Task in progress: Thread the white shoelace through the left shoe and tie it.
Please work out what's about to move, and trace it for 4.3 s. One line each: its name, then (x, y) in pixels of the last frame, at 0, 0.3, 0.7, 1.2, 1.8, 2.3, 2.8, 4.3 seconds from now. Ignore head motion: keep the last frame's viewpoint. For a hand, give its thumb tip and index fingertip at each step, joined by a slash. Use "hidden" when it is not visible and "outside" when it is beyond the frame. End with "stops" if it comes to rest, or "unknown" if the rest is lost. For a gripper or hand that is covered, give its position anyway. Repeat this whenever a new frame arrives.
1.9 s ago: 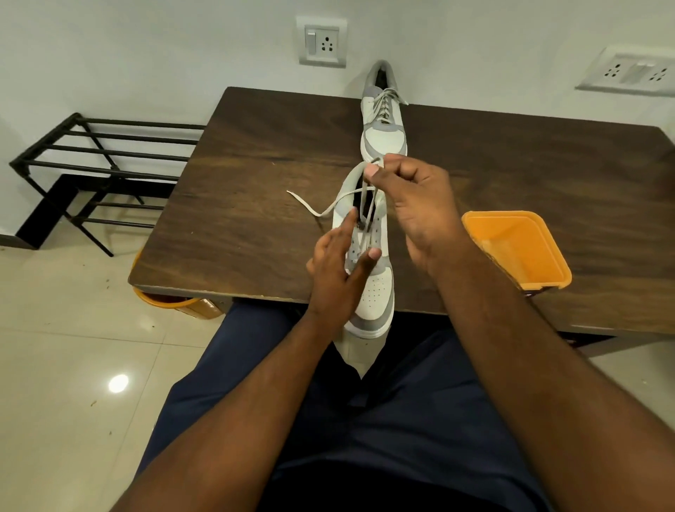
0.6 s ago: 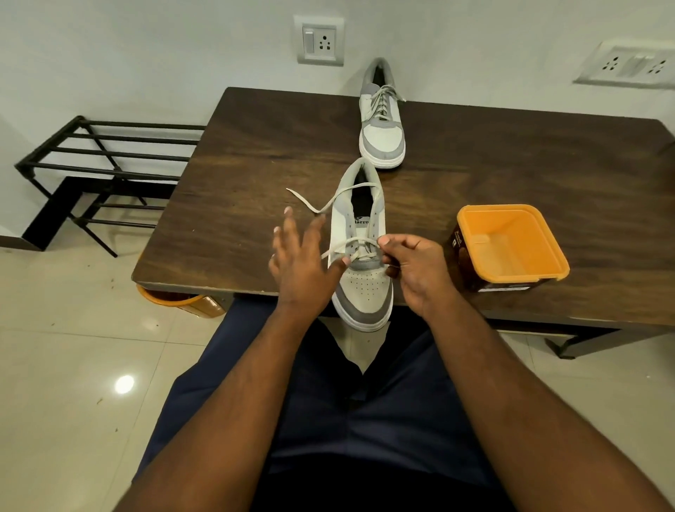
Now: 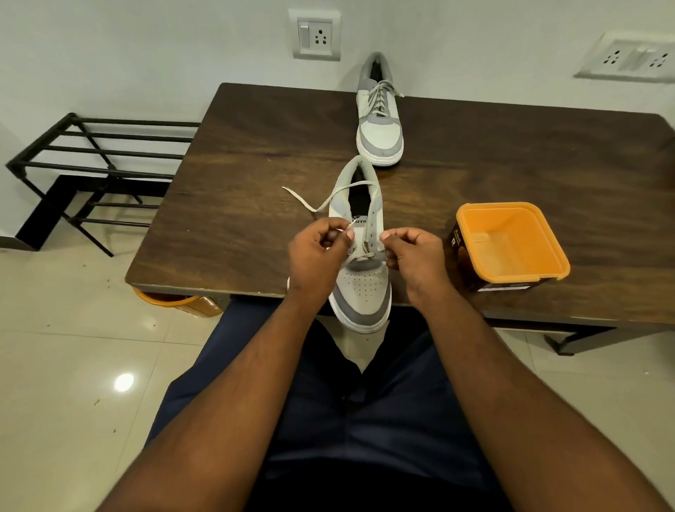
white shoelace: (362, 238) (366, 238) (370, 243) (371, 245) (375, 243) (375, 244) (374, 243) (389, 221)
left hand: (346, 233)/(347, 228) (360, 235)/(363, 232) (364, 242)/(358, 253) (363, 244)/(363, 253) (369, 244)/(367, 262) (377, 256)/(361, 241) (374, 255)/(369, 246) (374, 258)/(361, 238)
right hand: (382, 237)/(381, 238) (368, 238)/(371, 244) (382, 244)/(375, 244) (380, 243)/(374, 245) (384, 246)/(375, 246) (393, 238)/(389, 242) (381, 245)/(378, 248) (421, 167)/(421, 169)

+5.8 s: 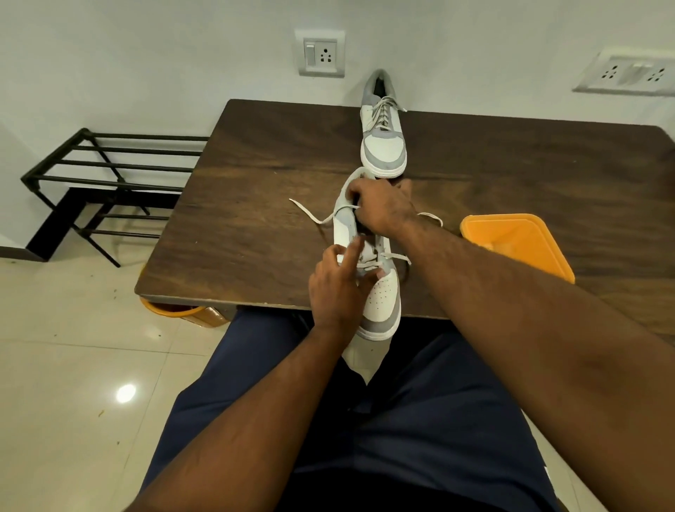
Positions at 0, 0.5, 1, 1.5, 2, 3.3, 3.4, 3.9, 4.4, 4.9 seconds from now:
white shoelace: (369, 248) (384, 261) (378, 265) (379, 259) (365, 254) (360, 259) (359, 261) (370, 261) (360, 260) (361, 261)
left hand: (382, 271)/(359, 237) (344, 264)/(335, 265) (330, 280)/(338, 268) (346, 255)/(344, 234) (354, 245)/(355, 257) (346, 259)/(349, 256) (334, 257)/(338, 255) (338, 249)/(337, 233) (294, 268)/(293, 236) (292, 252)/(289, 252)
right hand: (359, 206)/(348, 196) (422, 271)/(420, 268) (380, 282)/(377, 272) (361, 279)/(358, 277) (369, 251)/(363, 253) (359, 254)/(354, 256) (361, 256)/(357, 256) (349, 281)/(386, 245) (349, 279)/(389, 246) (352, 277)/(389, 250)

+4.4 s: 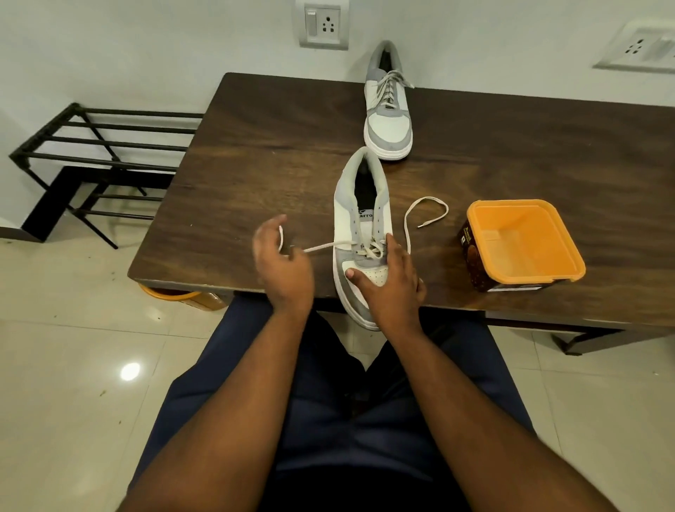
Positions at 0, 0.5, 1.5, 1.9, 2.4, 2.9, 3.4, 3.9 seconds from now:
white shoelace: (361, 247) (361, 248) (368, 245) (376, 238) (376, 248) (374, 243) (377, 245) (374, 236)
left hand: (292, 254)/(290, 221) (290, 237)/(286, 237) (324, 199)/(336, 201) (355, 229)/(356, 245) (376, 247)/(378, 245) (362, 233)/(362, 202) (362, 239)/(360, 249) (365, 231)/(370, 234)
right hand: (349, 266)/(391, 233) (352, 264)/(391, 237) (411, 232)/(426, 226) (387, 243)/(384, 228) (381, 242)/(385, 244) (382, 249)/(375, 234) (389, 230)/(393, 226) (382, 230)/(376, 234)

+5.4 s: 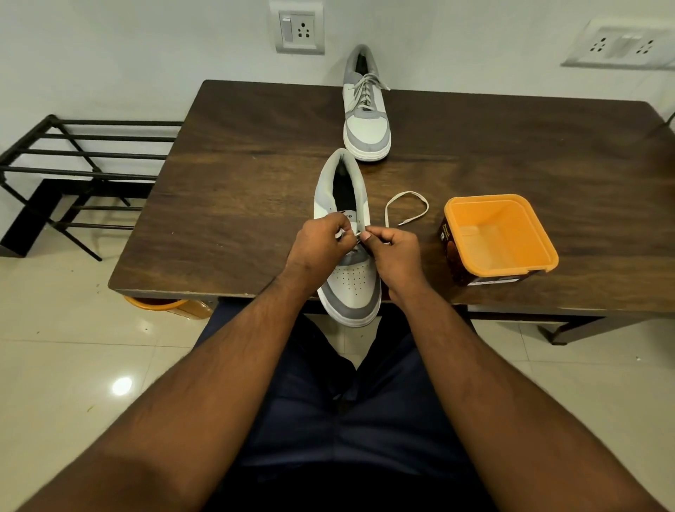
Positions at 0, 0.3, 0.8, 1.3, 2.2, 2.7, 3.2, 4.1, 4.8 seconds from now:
white shoelace: (355, 235) (355, 235) (357, 233) (355, 232) (353, 231) (358, 238) (359, 238) (383, 210) (368, 214)
left hand: (349, 232)/(347, 237) (353, 230)/(348, 234) (353, 226)/(355, 230) (355, 232)/(353, 219) (350, 214)/(351, 212) (349, 230)/(347, 239) (354, 232)/(355, 233) (350, 234)/(348, 220) (367, 246)/(348, 223)
right hand: (365, 234)/(360, 228) (363, 234)/(359, 229) (363, 233)/(357, 229) (363, 234)/(357, 229) (362, 235)/(357, 231) (364, 235)/(360, 230) (368, 232)/(360, 233) (473, 82)/(477, 65) (379, 167)/(379, 163)

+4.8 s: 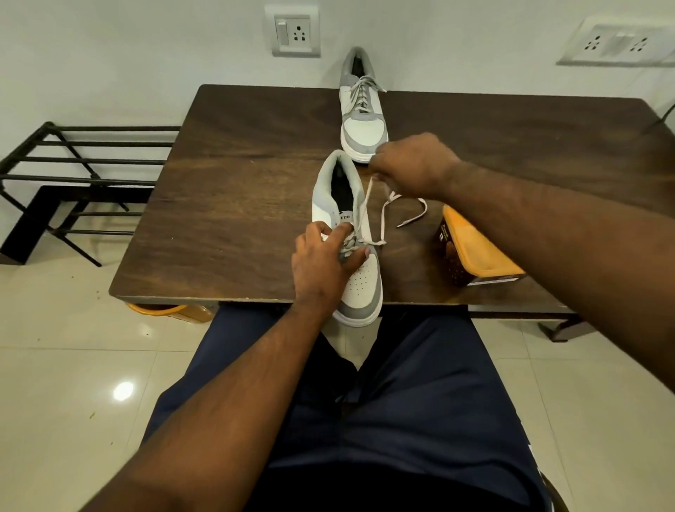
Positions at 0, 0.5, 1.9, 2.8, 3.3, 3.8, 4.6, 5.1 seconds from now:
white shoelace: (367, 216) (364, 242) (347, 249) (349, 229) (343, 234) (343, 244) stops
left hand: (366, 248)/(347, 225) (348, 246)/(331, 225) (323, 231)/(312, 213) (344, 215)/(331, 226) (331, 220)/(334, 231) (331, 237)/(333, 230) (318, 239)/(320, 240) (318, 238)/(320, 235)
right hand: (378, 169)/(377, 165) (369, 268)/(370, 261) (339, 259)/(329, 236) (356, 225)/(353, 226) (342, 226)/(335, 228) (338, 231)/(331, 232) (326, 260)/(355, 220) (326, 262)/(352, 220)

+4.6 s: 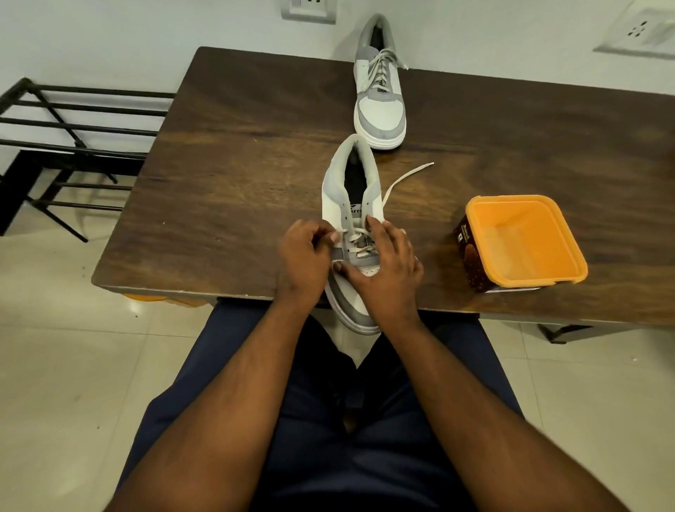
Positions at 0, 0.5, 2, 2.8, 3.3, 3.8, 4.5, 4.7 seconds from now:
white shoelace: (359, 241) (356, 241) (352, 242) (356, 242) (365, 231) (356, 231) (370, 226) (370, 224)
left hand: (328, 235)/(329, 236) (328, 233)/(330, 231) (339, 222)/(339, 207) (326, 228)/(326, 195) (361, 230)/(361, 219) (348, 206)/(348, 198) (362, 217)/(366, 223) (364, 216)/(373, 220)
right hand: (336, 260)/(370, 216) (335, 262)/(367, 216) (343, 266)/(332, 259) (381, 237)/(377, 231) (367, 228)/(367, 209) (354, 214)/(366, 222) (376, 219)/(366, 223) (377, 221)/(366, 220)

